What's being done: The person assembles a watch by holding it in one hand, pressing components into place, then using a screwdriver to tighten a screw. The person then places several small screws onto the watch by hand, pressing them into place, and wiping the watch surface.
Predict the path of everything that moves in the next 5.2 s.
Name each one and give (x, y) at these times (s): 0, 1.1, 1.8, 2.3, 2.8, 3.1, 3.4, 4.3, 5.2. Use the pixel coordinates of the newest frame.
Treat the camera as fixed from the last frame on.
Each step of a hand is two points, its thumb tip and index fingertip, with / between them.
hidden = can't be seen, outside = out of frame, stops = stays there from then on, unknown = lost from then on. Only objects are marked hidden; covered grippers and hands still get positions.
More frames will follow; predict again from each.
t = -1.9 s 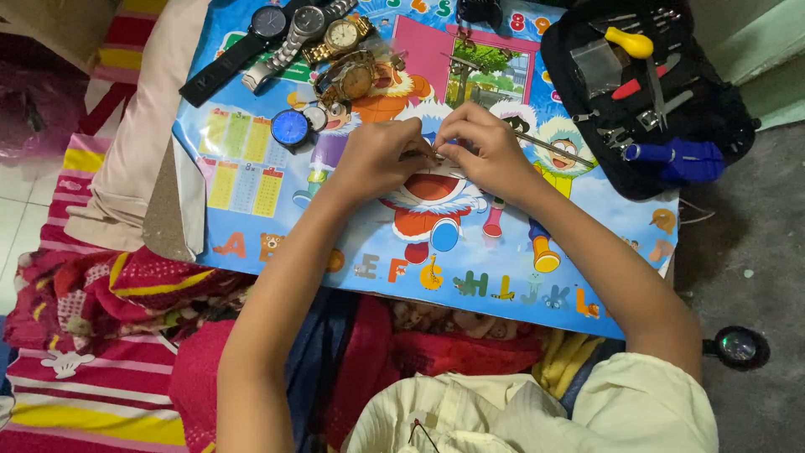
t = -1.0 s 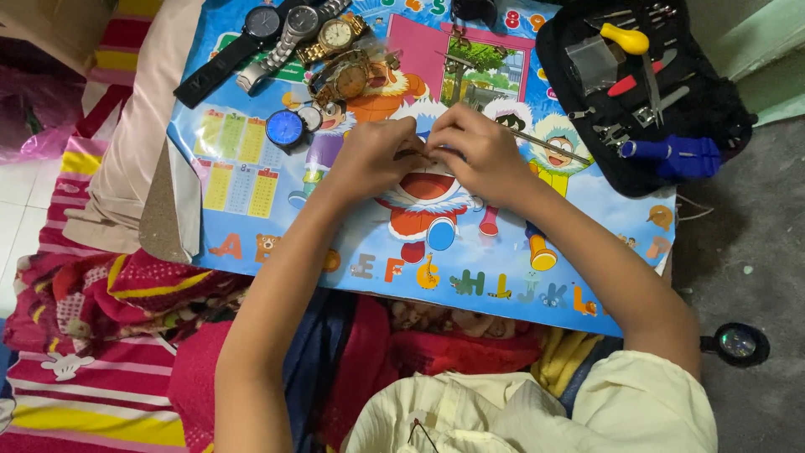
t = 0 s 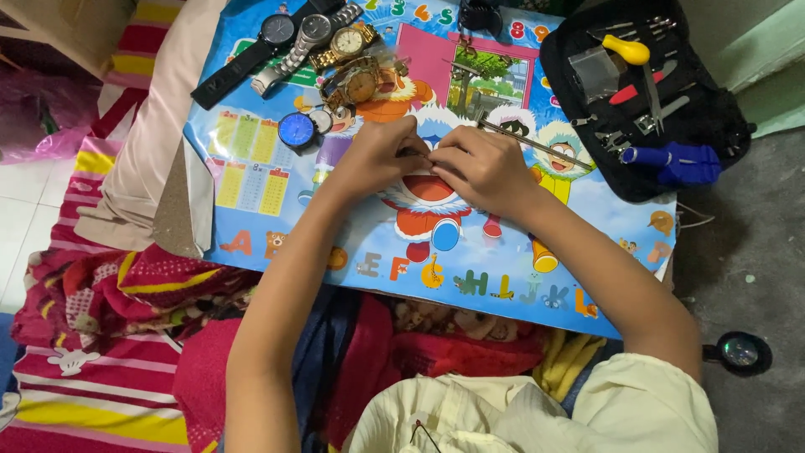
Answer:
small metal watchmaker's hammer: (533, 145) (533, 145) (533, 145) (533, 145) (533, 145) (533, 145) (533, 145) (533, 145) (487, 152)
left hand: (428, 163)/(411, 157) (417, 165)/(423, 153) (420, 164)/(426, 156) (420, 163)/(428, 151) (423, 160)/(428, 148) (421, 164)/(429, 151) (419, 162)/(428, 150) (425, 163)/(426, 154) (421, 155)/(420, 145)
right hand: (434, 161)/(434, 155) (438, 156)/(432, 148) (438, 155)/(440, 154) (439, 157)/(440, 158) (448, 155)/(443, 155) (443, 156)/(441, 156) (440, 156)/(439, 156) (436, 155)/(442, 153) (471, 150)/(464, 134)

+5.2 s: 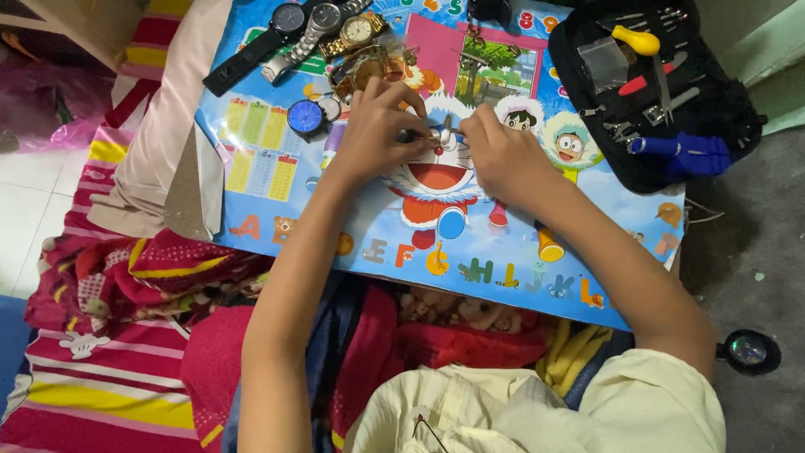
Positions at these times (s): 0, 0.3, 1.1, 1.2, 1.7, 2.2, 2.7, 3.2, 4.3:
small metal watchmaker's hammer: (496, 142) (493, 148) (491, 153) (488, 154) (488, 152) (491, 147) (490, 150) (508, 141) (514, 137)
left hand: (428, 145)/(428, 135) (430, 147)/(428, 137) (429, 149)/(429, 139) (426, 149)/(428, 139) (428, 152)/(430, 141) (428, 150)/(431, 140) (430, 149)/(430, 140) (416, 154)/(421, 119) (411, 153)/(403, 150)
right hand: (479, 141)/(472, 125) (463, 138)/(456, 129) (460, 139)/(444, 125) (459, 140)/(445, 129) (460, 140)/(441, 123) (468, 137)/(447, 121) (461, 135)/(444, 120) (471, 127)/(465, 117) (459, 144)/(462, 139)

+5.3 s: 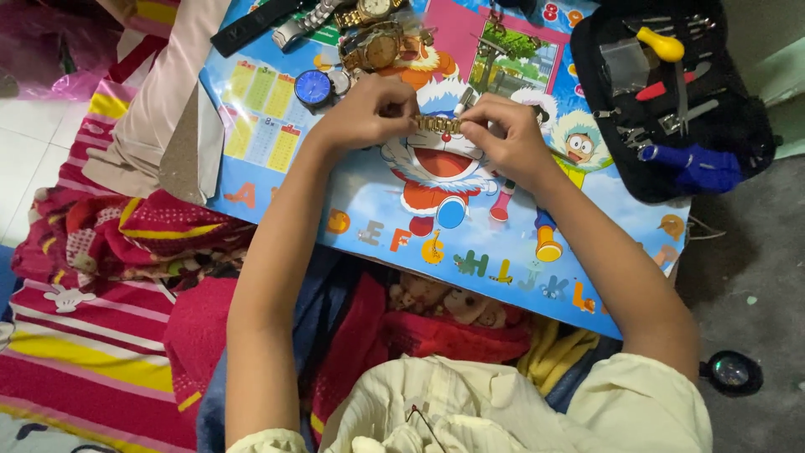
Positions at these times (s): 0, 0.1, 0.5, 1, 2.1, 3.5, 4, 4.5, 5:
gold metal link watch band: (436, 125) (435, 127) (434, 147) (442, 133) (357, 24) (408, 67) (413, 66) stops
small metal watchmaker's hammer: (518, 128) (518, 128) (518, 128) (518, 128) (548, 73) (549, 83) stops
left hand: (407, 130)/(398, 130) (404, 132)/(398, 130) (425, 157)/(424, 142) (443, 148)/(432, 141) (370, 36)/(381, 34) (402, 61)/(415, 82) (411, 71)/(422, 78) (411, 68)/(420, 85) (410, 69)/(418, 85)
right hand: (465, 130)/(458, 127) (460, 134)/(457, 133) (442, 144)/(440, 144) (446, 129)/(446, 130) (506, 32)/(505, 26) (431, 98)/(423, 82) (431, 94)/(422, 81) (434, 97)/(421, 95) (431, 98)/(421, 96)

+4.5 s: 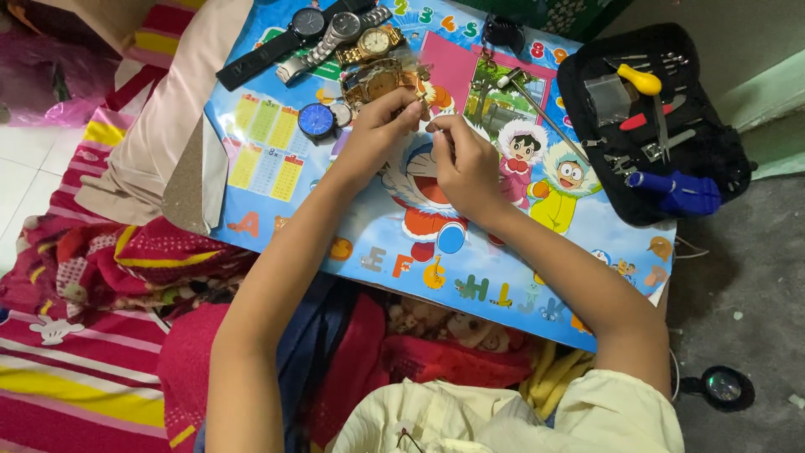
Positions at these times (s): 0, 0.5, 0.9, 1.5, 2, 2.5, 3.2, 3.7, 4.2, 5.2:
gold metal link watch band: (419, 103) (420, 107) (420, 109) (420, 114) (419, 109) (419, 110) (405, 115) (406, 115) (406, 116) (420, 111)
left hand: (418, 104)/(426, 119) (417, 105)/(424, 119) (418, 105)/(425, 121) (423, 106)/(424, 123) (413, 101)/(421, 122) (416, 101)/(422, 123) (425, 110)/(422, 131) (425, 108)/(423, 126) (428, 110)/(417, 130) (430, 117)/(420, 122)

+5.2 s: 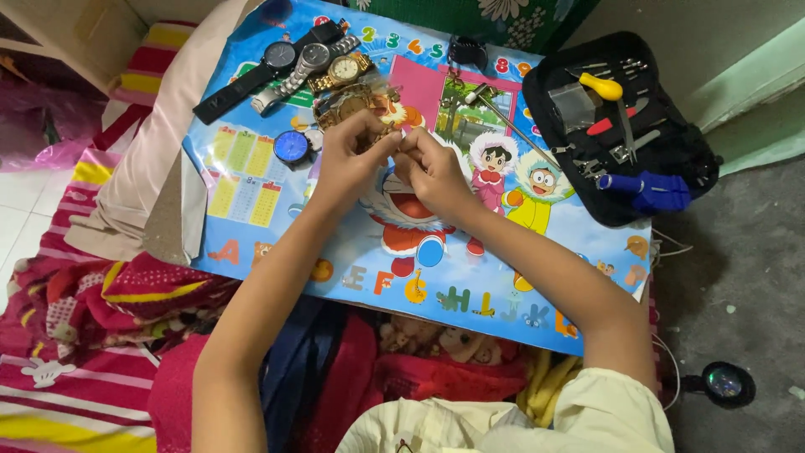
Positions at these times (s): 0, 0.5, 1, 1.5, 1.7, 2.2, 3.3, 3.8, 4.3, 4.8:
gold metal link watch band: (389, 131) (387, 137) (385, 144) (381, 141) (375, 134) (375, 121) (382, 126) (384, 125) (383, 131) (382, 142)
left hand: (398, 136)/(390, 141) (402, 136)/(389, 147) (405, 142)/(388, 154) (398, 137)/(392, 144) (396, 131)/(395, 127) (380, 129)/(371, 115) (386, 123)/(391, 132) (389, 123)/(393, 137) (390, 128)/(391, 144) (399, 136)/(395, 150)

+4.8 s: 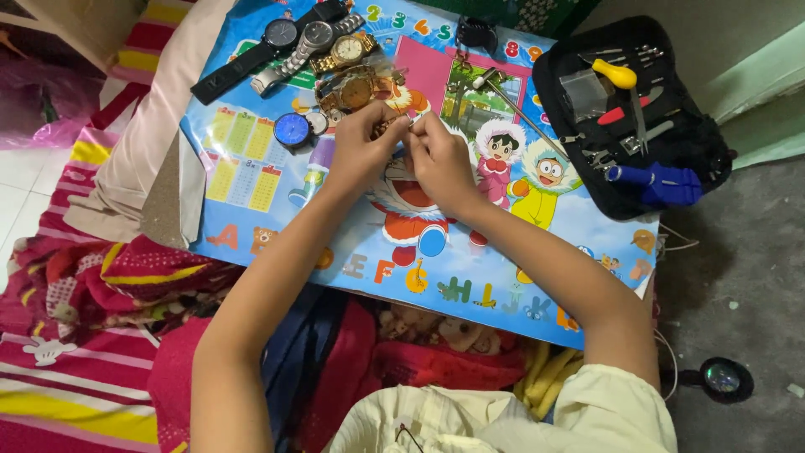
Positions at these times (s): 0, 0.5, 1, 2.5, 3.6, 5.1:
left hand: (406, 121)/(401, 136) (399, 109)/(405, 114) (390, 114)/(405, 103) (399, 116)/(386, 102) (394, 112)/(398, 103) (393, 112)/(399, 108)

